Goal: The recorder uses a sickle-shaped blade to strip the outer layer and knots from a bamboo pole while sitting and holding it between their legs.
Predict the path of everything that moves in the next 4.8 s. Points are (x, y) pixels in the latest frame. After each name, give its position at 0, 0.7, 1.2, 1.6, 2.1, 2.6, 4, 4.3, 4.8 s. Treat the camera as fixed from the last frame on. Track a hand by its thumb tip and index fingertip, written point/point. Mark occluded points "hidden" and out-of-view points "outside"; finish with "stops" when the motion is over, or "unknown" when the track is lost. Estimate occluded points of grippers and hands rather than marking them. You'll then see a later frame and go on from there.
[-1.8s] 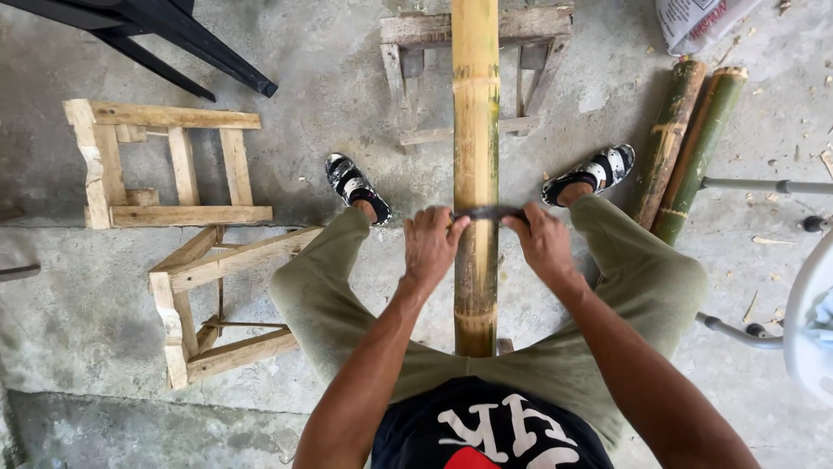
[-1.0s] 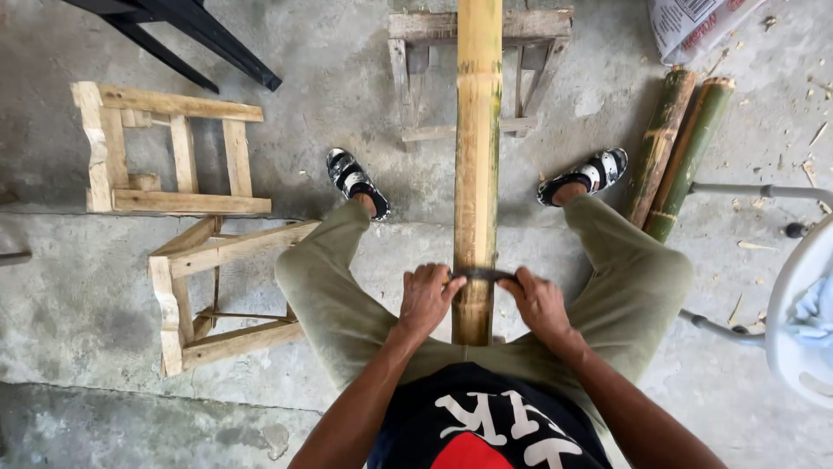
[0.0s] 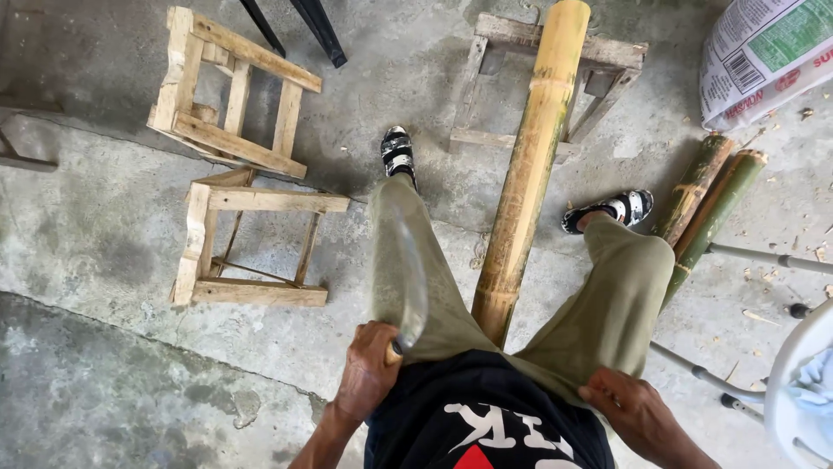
curved sickle with wooden handle: (414, 297) (402, 303) (535, 152) (544, 65) (547, 57) (532, 137) (540, 98) (526, 162) (496, 246)
left hand: (404, 345)/(398, 339) (394, 375)/(390, 369) (506, 171)/(484, 176) (523, 73)/(508, 87) (528, 60)/(507, 70) (512, 139)/(495, 146) (523, 102)/(507, 113) (510, 164)/(492, 168) (478, 244)/(466, 245)
right hand: (585, 390)/(598, 401) (578, 368)/(593, 374) (605, 118)/(598, 117) (571, 71)/(582, 73) (567, 68)/(588, 72) (560, 142)/(571, 154) (562, 105)/(578, 110) (555, 171)/(566, 181) (525, 260)/(532, 271)

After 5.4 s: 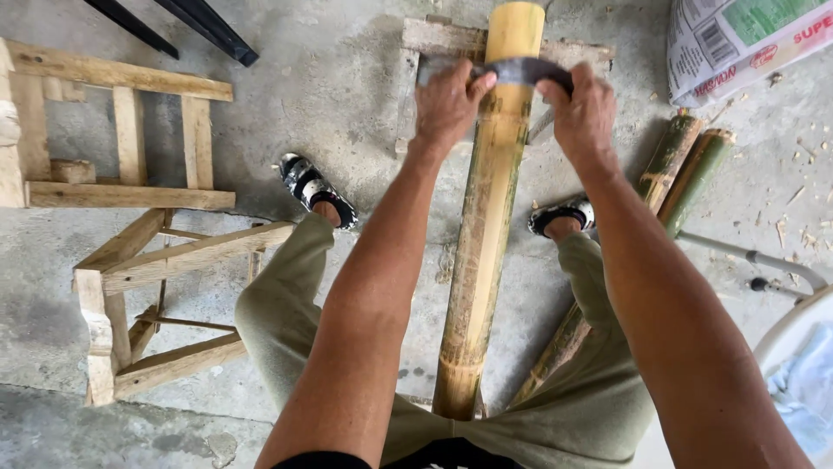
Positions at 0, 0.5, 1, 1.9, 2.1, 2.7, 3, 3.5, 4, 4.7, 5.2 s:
curved sickle with wooden handle: (513, 70) (495, 196) (476, 291) (508, 67) (501, 110) (477, 271) (456, 326) (502, 70) (494, 143) (453, 344) (506, 121)
left hand: (496, 74)/(474, 82) (479, 201)/(457, 200) (460, 297)/(445, 289) (494, 73)/(472, 82) (485, 115)/(464, 122) (459, 278)/(446, 262) (439, 326)/(426, 319) (487, 75)/(467, 87) (476, 149)/(457, 157) (434, 345)/(420, 338) (490, 130)/(466, 138)
right hand: (546, 78)/(564, 84) (518, 211)/(544, 222) (508, 308)/(520, 319) (529, 72)/(555, 81) (523, 117)/(547, 122) (501, 284)/(520, 291) (477, 341)/(496, 353) (530, 73)/(552, 83) (518, 151)/(540, 158) (476, 363)/(500, 376) (529, 128)/(541, 130)

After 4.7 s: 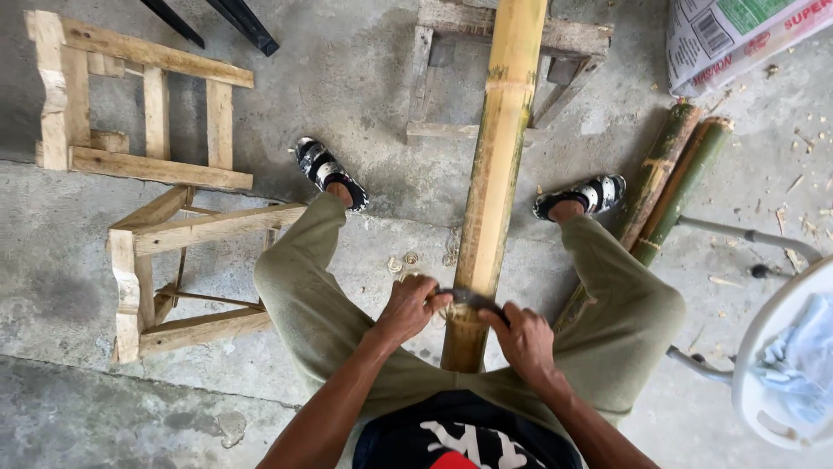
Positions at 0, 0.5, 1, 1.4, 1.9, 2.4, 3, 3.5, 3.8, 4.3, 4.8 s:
curved sickle with wooden handle: (466, 297) (515, 84) (521, 66) (517, 136) (485, 312) (524, 50) (518, 150) (482, 300) (504, 132) (517, 98) (503, 217)
left hand: (448, 296)/(435, 293) (500, 90)/(478, 100) (513, 70)/(489, 71) (505, 144)/(481, 147) (474, 307)/(453, 314) (513, 54)/(489, 58) (508, 154)/(485, 148) (476, 311)/(454, 311) (495, 136)/(472, 145) (507, 105)/(483, 103) (493, 222)/(474, 221)
right hand: (488, 313)/(512, 327) (536, 89)/(548, 94) (536, 79)/(554, 85) (536, 145)/(547, 148) (510, 310)/(519, 315) (535, 61)/(553, 62) (527, 160)/(544, 162) (506, 313)/(513, 321) (522, 140)/(533, 144) (527, 108)/(546, 110) (523, 224)/(533, 226)

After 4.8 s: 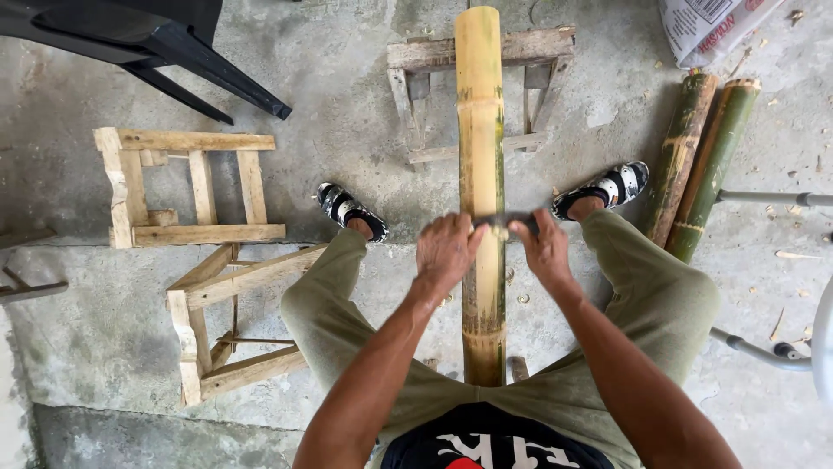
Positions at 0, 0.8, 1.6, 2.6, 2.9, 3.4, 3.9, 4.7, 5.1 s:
curved sickle with wooden handle: (495, 220) (268, 212) (274, 211) (281, 224) (310, 213) (456, 140) (463, 25) (480, 164) (484, 291)
partly stripped yellow bamboo pole: (483, 195) (474, 174) (465, 178) (470, 214) (472, 216) (470, 197) stops
left hand: (483, 226)/(466, 228) (268, 255)/(287, 269) (266, 252)/(286, 265) (274, 268)/(293, 280) (299, 257)/(314, 283) (428, 162)/(415, 174) (450, 29)/(427, 40) (465, 168)/(442, 173) (467, 297)/(447, 301)
right hand: (515, 224)/(529, 224) (441, 63)/(495, 27) (502, 79)/(510, 87) (445, 265)/(467, 238) (447, 256)/(485, 239) (520, 179)/(555, 156) (481, 42)/(508, 46) (497, 174)/(526, 178) (507, 300)/(522, 305)

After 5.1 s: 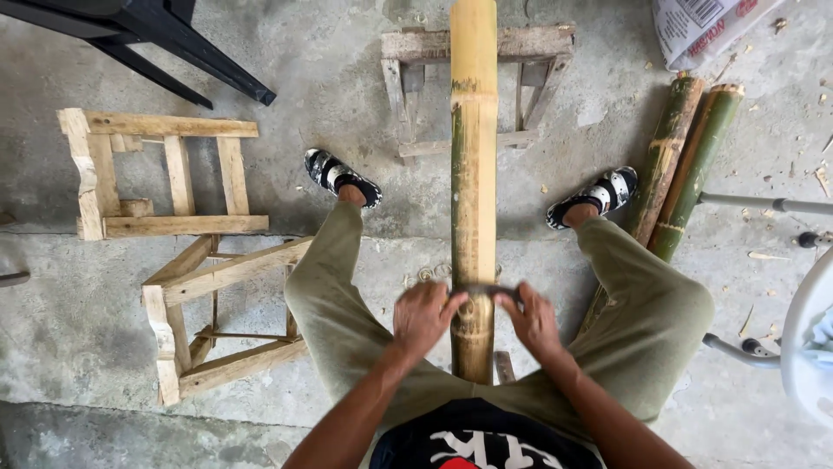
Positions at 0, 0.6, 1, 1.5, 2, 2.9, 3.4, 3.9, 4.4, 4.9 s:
curved sickle with wooden handle: (479, 289) (461, 63) (464, 93) (470, 265) (456, 167) (462, 190) (455, 315) (456, 68) (456, 132) (458, 291)
left hand: (462, 296)/(443, 299) (449, 66)/(433, 81) (455, 100)/(431, 109) (456, 270)/(436, 275) (437, 170)/(418, 186) (449, 195)/(429, 205) (441, 322)/(426, 320) (443, 72)/(426, 84) (443, 138)/(426, 147) (444, 295)/(430, 291)
right hand: (500, 297)/(515, 302) (485, 62)/(503, 70) (486, 103)/(505, 106) (501, 270)/(513, 275) (479, 169)/(490, 172) (482, 197)/(503, 202) (476, 325)/(491, 334) (468, 68)/(493, 74) (469, 137)/(489, 134) (479, 300)/(495, 309)

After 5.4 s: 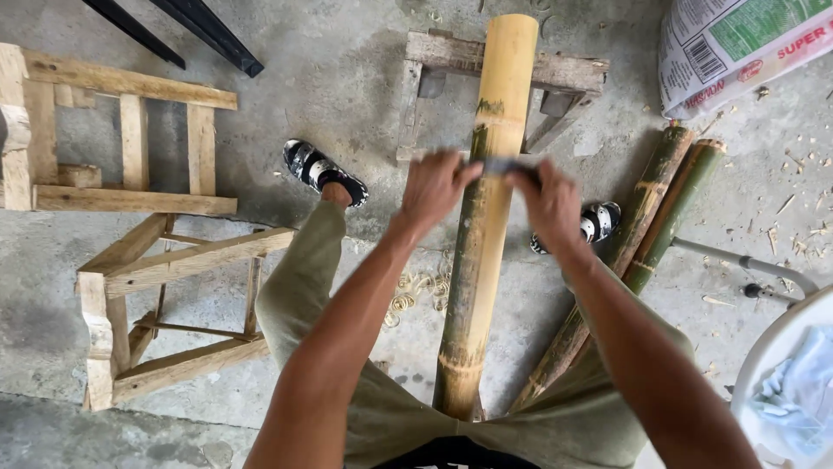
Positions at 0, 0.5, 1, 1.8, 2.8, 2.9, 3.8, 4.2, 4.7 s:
curved sickle with wooden handle: (495, 165) (506, 102) (493, 220) (487, 212) (490, 221) (485, 252) (498, 93) (493, 128) (473, 273)
left hand: (479, 168)/(455, 176) (496, 104)/(471, 110) (478, 221)/(458, 221) (470, 215)/(448, 223) (476, 224)/(457, 220) (471, 255)/(454, 249) (486, 95)/(465, 101) (478, 133)/(458, 139) (458, 277)/(443, 272)
right hand: (516, 172)/(529, 180) (522, 113)/(548, 117) (514, 231)/(532, 237) (511, 218)/(521, 226) (512, 233)/(529, 240) (503, 266)/(524, 274) (521, 94)/(539, 102) (513, 134)/(536, 138) (495, 287)/(514, 298)

